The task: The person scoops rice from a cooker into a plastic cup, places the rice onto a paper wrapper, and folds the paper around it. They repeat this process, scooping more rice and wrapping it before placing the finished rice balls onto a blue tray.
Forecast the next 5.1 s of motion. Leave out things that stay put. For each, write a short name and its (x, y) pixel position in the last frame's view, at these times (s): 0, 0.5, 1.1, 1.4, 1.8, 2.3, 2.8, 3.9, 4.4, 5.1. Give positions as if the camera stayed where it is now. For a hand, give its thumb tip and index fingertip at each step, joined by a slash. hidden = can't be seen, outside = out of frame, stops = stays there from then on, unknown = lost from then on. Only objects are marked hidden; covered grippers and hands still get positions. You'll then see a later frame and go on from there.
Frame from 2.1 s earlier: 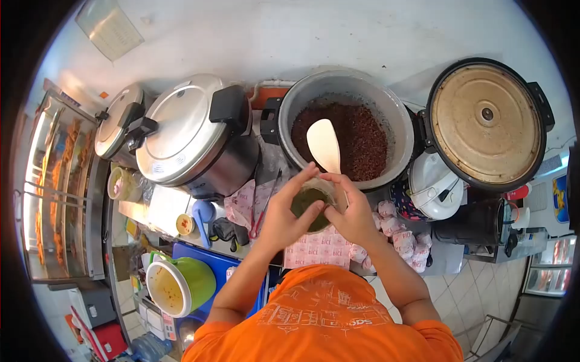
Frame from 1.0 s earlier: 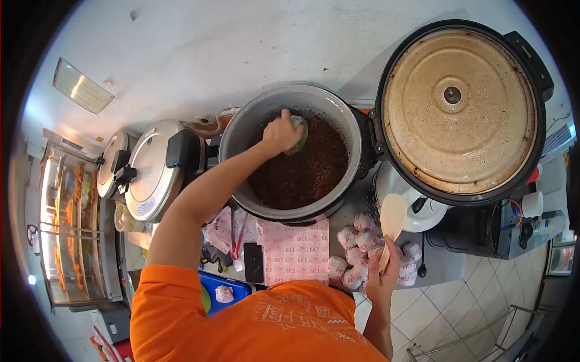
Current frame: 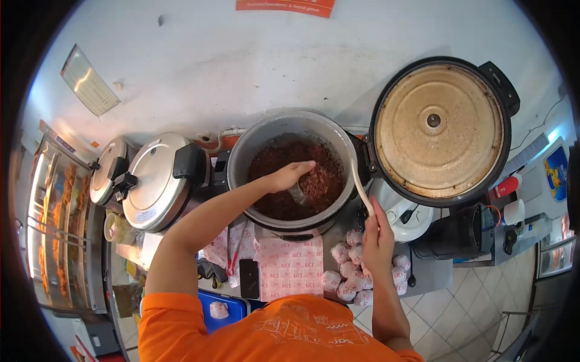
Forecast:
white rice paddle: (360, 186) (306, 168) (291, 166) (301, 169) (296, 168) (283, 169) (292, 162) (310, 177) stops
green plastic-lined cup: (311, 185) (293, 174) (278, 175) (282, 180) (278, 173) (277, 175) (267, 179) (284, 269) (293, 267) (260, 265)
left hand: (316, 169)/(317, 169) (277, 146)/(288, 149) (263, 150)/(279, 152) (266, 159)/(280, 160) (254, 161)/(264, 157) (256, 156)/(265, 153) (242, 164)/(260, 162) (266, 272)/(265, 255) (264, 272)/(259, 255) (271, 244)/(271, 237)
right hand: (373, 218)/(372, 201) (301, 199)/(300, 180) (295, 193)/(290, 181) (306, 192)/(304, 180) (302, 194)/(302, 181) (290, 198)/(288, 186) (298, 192)/(294, 177) (273, 276)/(273, 261) (289, 279)/(284, 261) (245, 285)/(238, 264)

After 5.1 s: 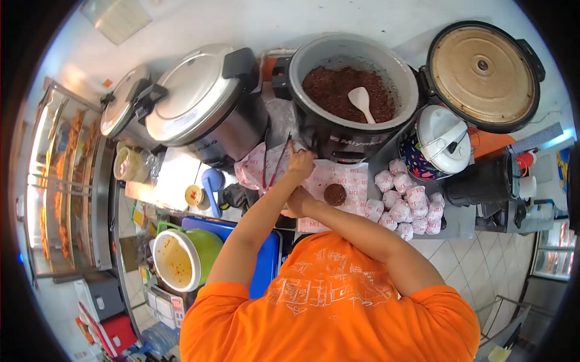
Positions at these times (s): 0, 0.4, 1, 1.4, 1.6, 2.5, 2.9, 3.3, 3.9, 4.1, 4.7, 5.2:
green plastic-lined cup: (298, 193) (279, 190) stops
left hand: (313, 168)/(314, 161) (315, 177)/(322, 167) (315, 194)/(332, 181) (325, 203)/(339, 189) (337, 214)/(341, 192) (346, 216)/(342, 206) (342, 203)/(340, 195) (326, 206)/(320, 200) (328, 199)/(325, 197) (328, 202)/(329, 196) (323, 199)/(323, 199) (321, 190)/(323, 190)
right hand: (282, 213)/(277, 188) (358, 181)/(369, 168) (359, 183)/(364, 173) (358, 191)/(365, 166) (358, 195)/(368, 168) (360, 189)/(367, 173) (350, 204)/(346, 191) (351, 194)/(348, 188) (349, 189)/(347, 185) (355, 198)/(350, 194) (349, 190)/(346, 186) (347, 191)/(346, 188)

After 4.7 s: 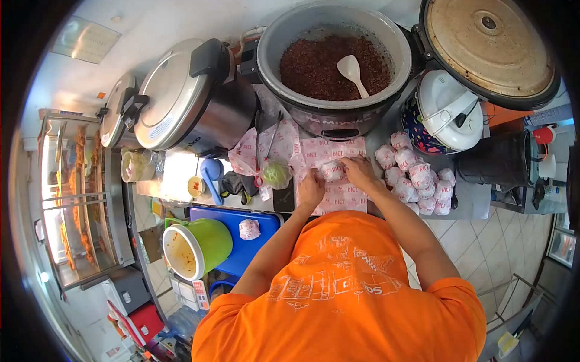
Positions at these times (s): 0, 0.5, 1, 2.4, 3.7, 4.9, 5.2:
white rice paddle: (351, 71) (351, 71) (351, 71) (351, 71) (351, 71) (346, 63) (338, 45)
green plastic-lined cup: (275, 175) (275, 175) (275, 175) (275, 175) (295, 198) (278, 50) (293, 47)
pink paper rice wrapper: (332, 170) (329, 173) (331, 178) (275, 212) (241, 254) stops
left hand: (320, 179)/(321, 179) (314, 172)/(318, 171) (309, 155)/(323, 170) (276, 213)/(272, 207) (273, 187)/(282, 176) (257, 22)/(262, 18) (288, 23)/(282, 20)
right hand: (347, 168)/(344, 164) (342, 171)/(340, 169) (335, 172)/(335, 164) (268, 194)/(266, 196) (284, 180)/(278, 185) (349, 92)/(354, 92) (363, 74)/(367, 77)

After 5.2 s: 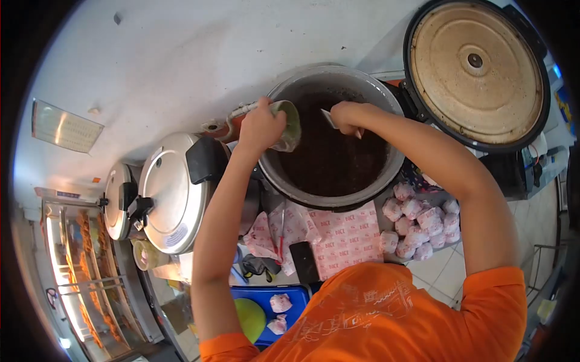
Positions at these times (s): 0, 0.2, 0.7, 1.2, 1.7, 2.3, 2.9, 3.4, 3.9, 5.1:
white rice paddle: (330, 119) (355, 102) (425, 208) (424, 162) (344, 133) (345, 135) (341, 138) (333, 139) (340, 140) (360, 137)
green plastic-lined cup: (284, 126) (312, 113) (328, 140) (345, 171) (330, 143) (325, 146) (325, 151) (324, 149) (319, 144) (298, 189)
left hand: (279, 112)/(270, 107) (316, 112)/(304, 105) (367, 121)/(357, 115) (364, 162)/(356, 159) (317, 106)/(330, 115) (311, 121)/(331, 123) (302, 118)/(329, 125) (303, 117)/(321, 121) (298, 123)/(313, 119) (239, 198)/(286, 163)
right hand: (359, 144)/(362, 144) (386, 110)/(373, 101) (449, 223)/(436, 212) (451, 187)/(437, 171) (371, 162)/(365, 144) (379, 153)/(370, 138) (383, 156)/(374, 141) (373, 160)/(364, 148) (378, 160)/(367, 148) (377, 142)/(380, 120)

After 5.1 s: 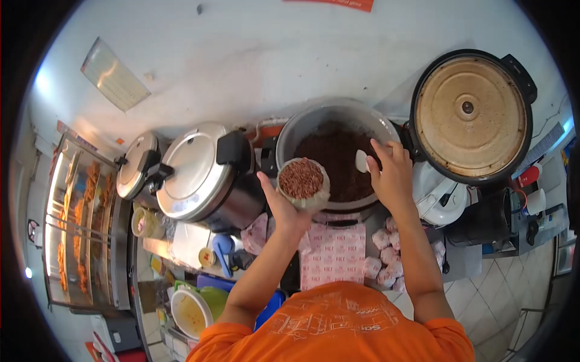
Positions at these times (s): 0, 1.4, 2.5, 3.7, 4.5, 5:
white rice paddle: (362, 161) (368, 178) stops
green plastic-lined cup: (303, 184) (329, 256) (279, 241) stops
left hand: (258, 174)/(299, 160) (296, 251)/(297, 244) (316, 240)/(319, 227) (313, 250)/(317, 237) (316, 252)/(333, 244) (334, 272)/(339, 256)
right hand: (370, 158)/(375, 142) (328, 270)/(326, 249) (355, 243)/(357, 235) (358, 238)/(362, 235) (360, 239)/(362, 235) (356, 251)/(367, 227)

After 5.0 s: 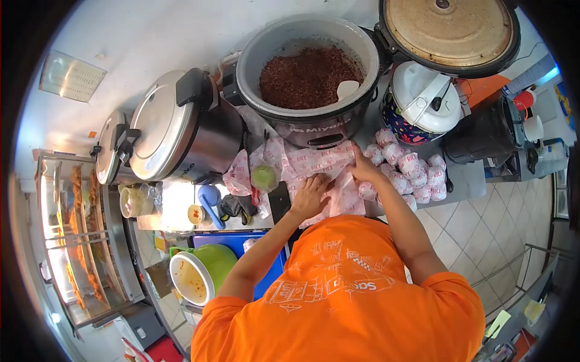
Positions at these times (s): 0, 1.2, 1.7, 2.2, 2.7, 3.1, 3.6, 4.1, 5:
pink paper rice wrapper: (326, 177) (324, 180) (324, 178) (323, 179) (323, 178) (319, 177) (320, 195) (295, 222) (240, 244)
left hand: (328, 199)/(330, 179) (313, 194)/(308, 183) (310, 184)/(309, 181) (311, 192)/(310, 191) (311, 184)/(309, 180) (305, 178)/(307, 176) (294, 183)/(310, 189) (269, 220)/(285, 217) (250, 274)/(256, 279)
right hand: (348, 171)/(355, 144) (337, 176)/(338, 172) (335, 173)/(334, 170) (341, 182)/(339, 180) (337, 173)/(336, 169) (334, 175)/(330, 172) (322, 184)/(317, 183) (281, 207)/(280, 217) (228, 245)/(225, 235)

